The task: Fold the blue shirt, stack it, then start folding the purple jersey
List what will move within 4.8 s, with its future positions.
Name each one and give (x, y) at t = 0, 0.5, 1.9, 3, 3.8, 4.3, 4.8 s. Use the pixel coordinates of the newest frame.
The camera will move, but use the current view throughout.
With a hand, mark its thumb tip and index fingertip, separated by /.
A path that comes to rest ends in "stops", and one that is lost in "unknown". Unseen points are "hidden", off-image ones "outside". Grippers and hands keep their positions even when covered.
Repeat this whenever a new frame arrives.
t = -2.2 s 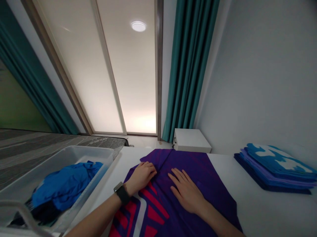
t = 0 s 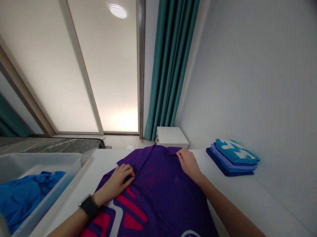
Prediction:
purple jersey with red and white pattern: (154, 194) (151, 199) (149, 195) (154, 195) (154, 192) (154, 182) (152, 176)
left hand: (134, 177)/(134, 179) (133, 177)/(134, 180) (126, 154)/(124, 155) (143, 165)/(145, 163) (136, 157)/(138, 156) (117, 134)/(120, 133) (116, 125)/(117, 122)
right hand: (178, 153)/(176, 157) (165, 184)/(162, 184) (167, 174)/(163, 174) (172, 165)/(168, 164) (181, 152)/(179, 152) (189, 138)/(186, 138) (187, 128)/(185, 127)

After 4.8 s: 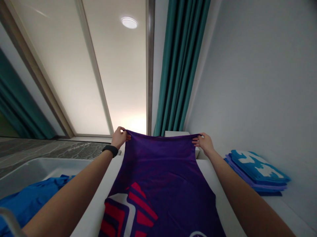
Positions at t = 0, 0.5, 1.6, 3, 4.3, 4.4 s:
purple jersey with red and white pattern: (161, 188) (161, 200) (162, 212) (162, 205) stops
left hand: (126, 133)/(127, 130) (125, 151)/(125, 150) (116, 174)/(117, 174) (122, 159)/(122, 158) (123, 162)/(123, 161) (123, 163)/(123, 162)
right hand: (198, 137)/(196, 135) (196, 154)/(193, 152) (206, 181)/(202, 179) (199, 164)/(196, 160) (202, 168)/(199, 164) (203, 170)/(200, 166)

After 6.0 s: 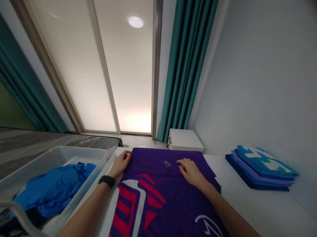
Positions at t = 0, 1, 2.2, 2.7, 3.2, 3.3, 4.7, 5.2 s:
purple jersey with red and white pattern: (166, 194) (168, 189) (170, 187) (171, 188) (169, 190) (169, 190) stops
left hand: (130, 155)/(132, 154) (126, 154)/(129, 153) (132, 147)/(134, 149) (134, 148)/(134, 149) (133, 147)/(134, 149) (133, 147)/(134, 149) (144, 164)/(140, 155) (143, 163)/(140, 154)
right hand: (181, 166)/(177, 164) (144, 154)/(140, 149) (133, 177)/(125, 173) (143, 170)/(142, 161) (150, 165)/(149, 156) (150, 165)/(149, 156) unknown

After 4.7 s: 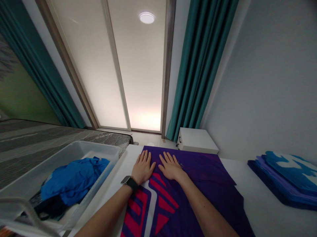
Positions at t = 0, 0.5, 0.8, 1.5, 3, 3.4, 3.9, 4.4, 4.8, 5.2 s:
purple jersey with red and white pattern: (182, 195) (181, 196) (177, 196) (177, 195) (176, 195) (176, 195) (175, 196) (177, 197) (176, 194) (179, 198)
left hand: (155, 163)/(150, 153) (154, 163)/(151, 153) (153, 162)/(150, 153) (167, 159)/(167, 150) (156, 154)/(152, 147) (176, 163)/(174, 154) (176, 163)/(174, 154) (181, 164)/(178, 155) (208, 185)/(209, 181) (195, 187)/(194, 191)

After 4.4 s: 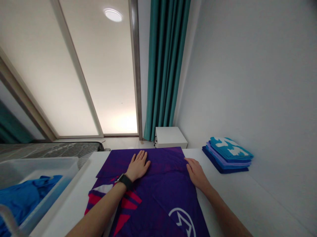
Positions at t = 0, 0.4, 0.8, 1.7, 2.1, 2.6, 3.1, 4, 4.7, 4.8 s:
purple jersey with red and white pattern: (145, 194) (144, 191) (146, 194) (147, 201) (145, 202) stops
left hand: (149, 161)/(148, 154) (170, 174)/(171, 171) (158, 180)/(158, 183) (148, 191)/(149, 194) (133, 195)/(136, 196) (117, 180)/(116, 181) (112, 180)/(111, 183) (111, 178)/(111, 182) (125, 188)/(127, 189) (127, 188)/(128, 189)
right hand: (188, 165)/(183, 159) (193, 166)/(189, 163) (191, 167)/(188, 163) (180, 180)/(179, 184) (164, 196)/(161, 199) (163, 196)/(159, 198) (163, 200)/(161, 202) (166, 211)/(165, 216) (157, 220)/(148, 197) (158, 214)/(149, 194)

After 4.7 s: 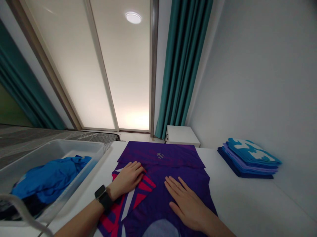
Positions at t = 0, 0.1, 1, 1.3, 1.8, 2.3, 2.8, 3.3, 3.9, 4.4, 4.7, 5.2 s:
purple jersey with red and white pattern: (158, 188) (159, 188) (158, 183) (157, 183) (158, 182) (157, 182) (158, 182) (158, 183) (158, 180) (158, 178) (158, 179) (159, 181)
left hand: (142, 174)/(144, 175) (144, 174)/(144, 175) (189, 173)/(192, 163) (187, 172)/(191, 163) (186, 172)/(191, 164) (186, 172)/(190, 163) (186, 172)/(190, 164) (187, 171)/(189, 161) (185, 171)/(187, 161) (185, 171)/(188, 162) (186, 169)/(187, 160) (150, 154)/(151, 147)
right hand: (171, 205)/(163, 184) (172, 201)/(164, 181) (209, 164)/(206, 166) (205, 163)/(205, 167) (204, 161)/(202, 160) (205, 165)/(200, 164) (206, 165)/(202, 164) (198, 166)/(196, 157) (190, 156)/(185, 149) (188, 152)/(189, 146) (187, 152)/(189, 146) unknown

